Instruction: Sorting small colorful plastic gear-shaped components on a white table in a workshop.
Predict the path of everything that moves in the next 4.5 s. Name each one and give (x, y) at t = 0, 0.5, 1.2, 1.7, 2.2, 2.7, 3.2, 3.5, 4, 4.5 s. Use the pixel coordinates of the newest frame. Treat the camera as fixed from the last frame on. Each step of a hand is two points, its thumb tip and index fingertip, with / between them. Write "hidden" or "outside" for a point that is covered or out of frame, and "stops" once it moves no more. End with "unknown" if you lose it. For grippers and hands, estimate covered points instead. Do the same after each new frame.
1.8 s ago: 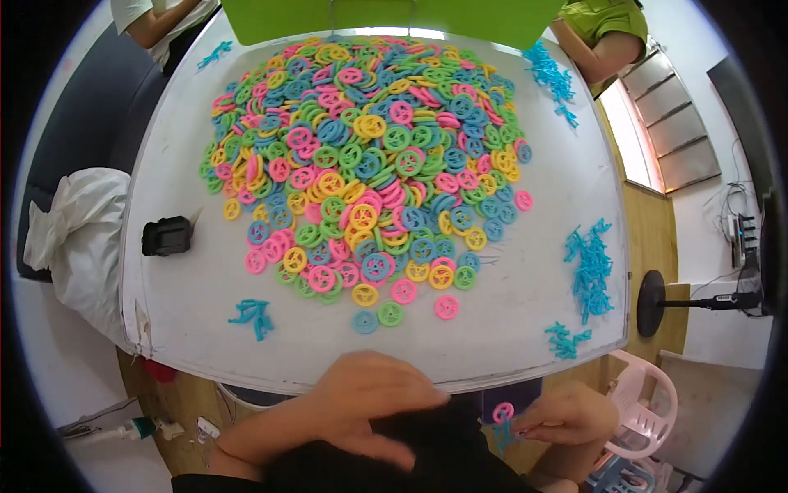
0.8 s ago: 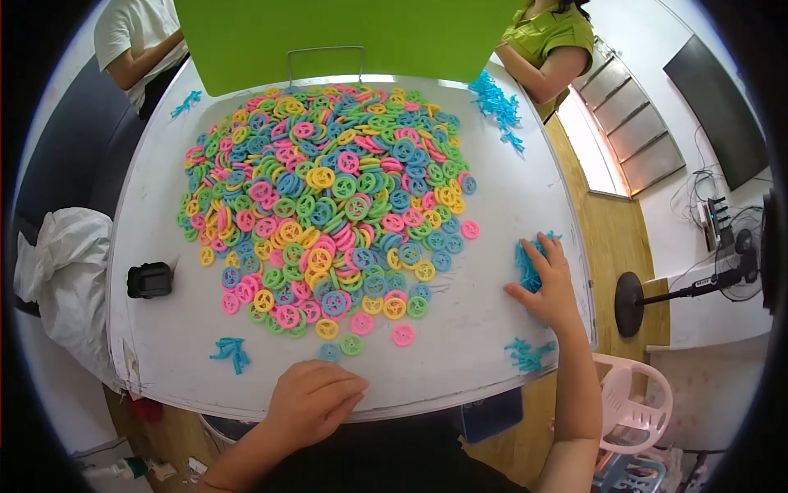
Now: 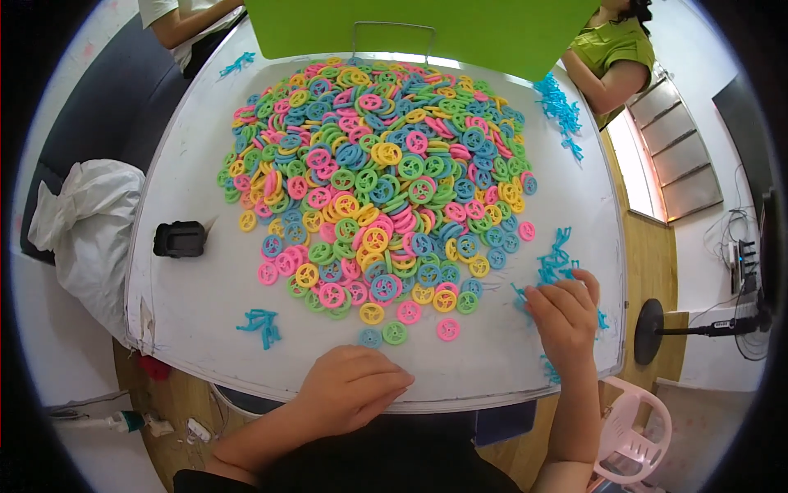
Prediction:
pile of blue plastic frames: (557, 265) (552, 288) stops
blue plastic bike frame: (522, 295) (422, 371) (400, 369) (415, 362) (409, 361) (419, 376) (401, 370) (387, 416) (373, 342) (424, 320)
green plastic wheel: (467, 302) (467, 302) (468, 301) (458, 363) (442, 357) (435, 372) (436, 368) (407, 388) (400, 358) (437, 351)
green plastic wheel: (394, 333) (394, 333) (394, 333) (394, 333) (394, 333) (394, 333) (394, 333) (394, 333) (400, 343) (442, 319)
left hand: (400, 387)/(409, 378) (426, 394)/(425, 364) (405, 380)/(405, 363) (416, 374)/(416, 354) (415, 375)/(420, 361) (418, 387)/(421, 355) (420, 398)/(416, 376) (379, 403)/(397, 392) (371, 345)/(374, 326) (419, 319)/(425, 303)
right hand: (535, 303)/(531, 295) (435, 390)/(443, 369) (488, 309)/(487, 283) (457, 364)/(461, 352) (447, 352)/(450, 350) (429, 387)/(429, 353) (439, 377)/(429, 348) (429, 370)/(416, 343) (420, 362)/(409, 343) (451, 320)/(448, 312)

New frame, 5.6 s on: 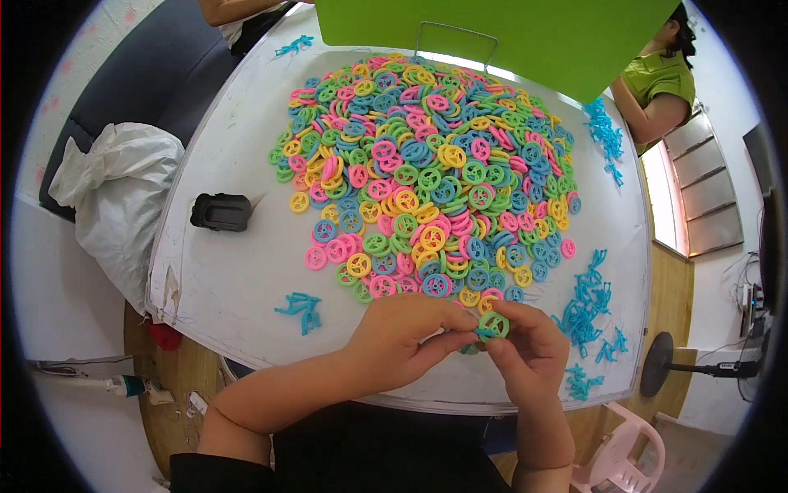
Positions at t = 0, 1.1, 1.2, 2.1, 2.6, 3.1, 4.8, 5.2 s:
pile of blue plastic frames: (587, 304) (587, 304) (587, 304) (596, 285) (589, 299) stops
blue plastic bike frame: (478, 333) (543, 443) hidden hidden hidden hidden hidden hidden
blue plastic bike frame: hidden hidden hidden hidden (591, 313) hidden (482, 327) (461, 328)
left hand: (465, 340)/(467, 325) (434, 296)/(446, 282) (435, 299)/(449, 287) (435, 303)/(443, 292) (439, 310)/(450, 301) (468, 368)/(492, 337) (460, 335)/(472, 318) (464, 341)/(470, 302)
right hand: (487, 340)/(495, 302) (542, 445)/(543, 438) (534, 431)/(537, 427) (575, 319)/(578, 300) (597, 309)/(599, 293) (489, 341)/(491, 328) (494, 312)/(494, 314) (493, 324)/(495, 306)

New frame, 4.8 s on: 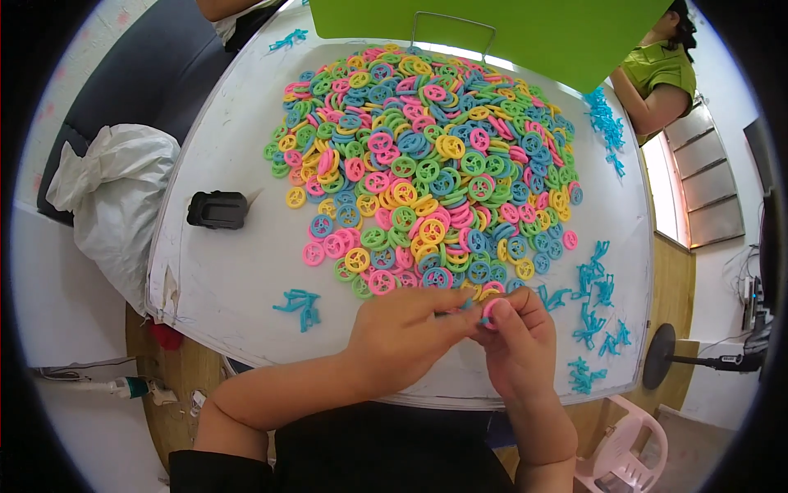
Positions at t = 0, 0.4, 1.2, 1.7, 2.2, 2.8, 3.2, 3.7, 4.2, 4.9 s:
blue plastic bike frame: (483, 322) (462, 324) (465, 329) (441, 296) (413, 272) (403, 249) (409, 257) (411, 260) (414, 257) (460, 305)
pink plastic wheel: (494, 312) (486, 319) (487, 326) (472, 294) (451, 276) (434, 264) (438, 275) (441, 279) (446, 270) (471, 330)
left hand: (460, 330)/(473, 313) (465, 336)/(470, 297) (464, 345)/(464, 297) (438, 309)/(452, 278) (413, 273)/(394, 246) (385, 246)/(399, 207) (392, 250)/(411, 216) (395, 253)/(416, 220) (400, 259)/(396, 233) (446, 299)/(453, 281)
right hand: (495, 306)/(495, 308) (495, 319)/(497, 300) (485, 335)/(489, 307) (491, 310)/(484, 283) (471, 310)/(474, 290) (445, 299)/(445, 277) (426, 298)/(434, 271) (442, 298)/(439, 275) (458, 295)/(453, 271) (505, 308)/(500, 298)

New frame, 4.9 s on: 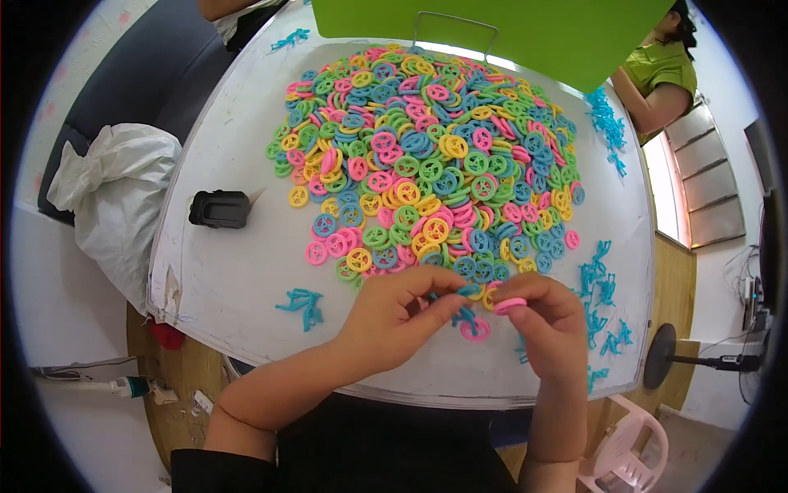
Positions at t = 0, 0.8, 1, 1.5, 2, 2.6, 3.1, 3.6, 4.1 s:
blue plastic bike frame: (463, 304) (477, 310) (479, 314) (467, 320) (480, 331) hidden hidden hidden hidden
pink plastic wheel: (474, 329) (477, 321) (474, 327) (464, 342) (471, 343) hidden hidden hidden hidden
pink plastic wheel: (510, 304) (497, 298) (496, 304) (490, 315) (501, 320) hidden hidden hidden hidden
left hand: (449, 299)/(456, 281) (460, 322)/(467, 305) (462, 322)/(472, 307) (465, 328)/(465, 310) (472, 352)/(483, 322) (421, 272)/(426, 262) (460, 399)/(467, 395) outside outside
right hand: (508, 307)/(503, 297) (498, 296)/(495, 291) (499, 304)/(502, 279) (474, 338)/(487, 289) (497, 337)/(497, 300) (528, 420)/(530, 409) (617, 336)/(618, 330) (574, 325)/(570, 312) (542, 366)/(556, 345)

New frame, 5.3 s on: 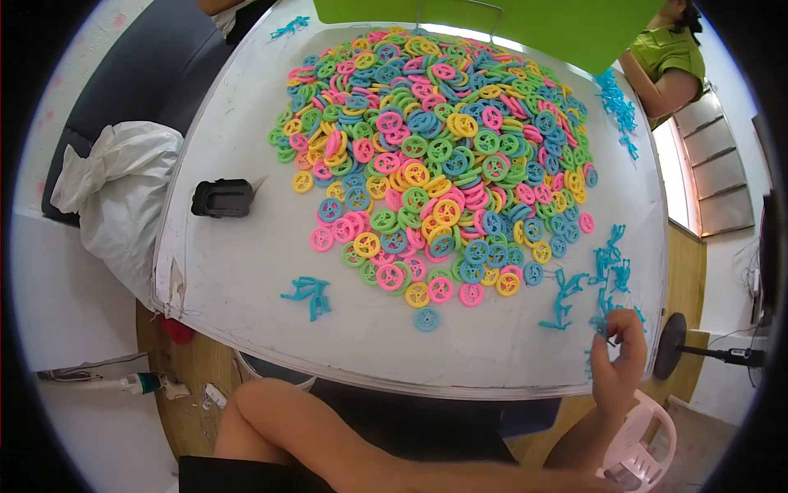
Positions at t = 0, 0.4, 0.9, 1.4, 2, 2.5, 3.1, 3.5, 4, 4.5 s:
blue plastic bike frame: (603, 330) (561, 334) (476, 355) (484, 345) (447, 302) (464, 307) (471, 318) (454, 320) (475, 333) (455, 305)
blue plastic wheel: (496, 255) (496, 255) (496, 255) (496, 255) (502, 260) (492, 307) (485, 305) (485, 316) (500, 316) (479, 329)
right hand: (596, 343)/(607, 334) (566, 359)/(571, 341) (494, 370)/(496, 356) (516, 342)/(517, 327) (502, 270)/(504, 243) (489, 306)/(488, 296) (493, 299)/(492, 293) (486, 332)/(485, 293) (514, 313)/(496, 292) (479, 272)/(472, 241)

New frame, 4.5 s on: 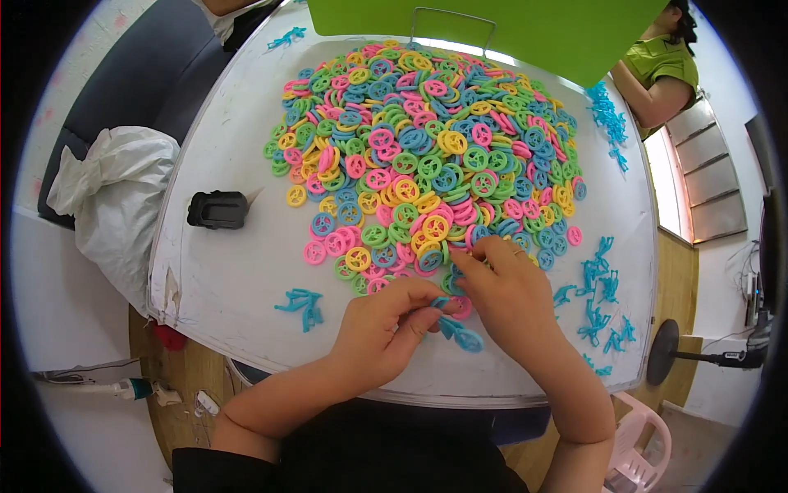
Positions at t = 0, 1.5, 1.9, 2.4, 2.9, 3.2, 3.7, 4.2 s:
blue plastic bike frame: (445, 317) (464, 333) (459, 342) (470, 344) (548, 434) hidden hidden hidden
blue plastic wheel: (468, 340) (470, 345) (458, 358) hidden hidden hidden hidden hidden
blue plastic wheel: (459, 267) (481, 323) (475, 331) (481, 335) (532, 429) hidden hidden hidden
blue plastic bike frame: (550, 325) (550, 325) (550, 325) (550, 325) (550, 325) (550, 325) (550, 325) (521, 336)
left hand: (427, 313)/(443, 297) (453, 341)/(457, 329) (452, 349)/(452, 333) (459, 356)/(458, 334) (414, 316)/(424, 305) (425, 322)/(435, 314) (422, 320)/(429, 314) (455, 358)/(466, 338)
right hand: (469, 285)/(463, 254) (476, 322)/(477, 303) (468, 351)/(471, 307) (473, 349)/(471, 318) (562, 436)/(555, 428) (534, 424)/(535, 415) (569, 337)/(557, 322) (524, 348)/(522, 331)

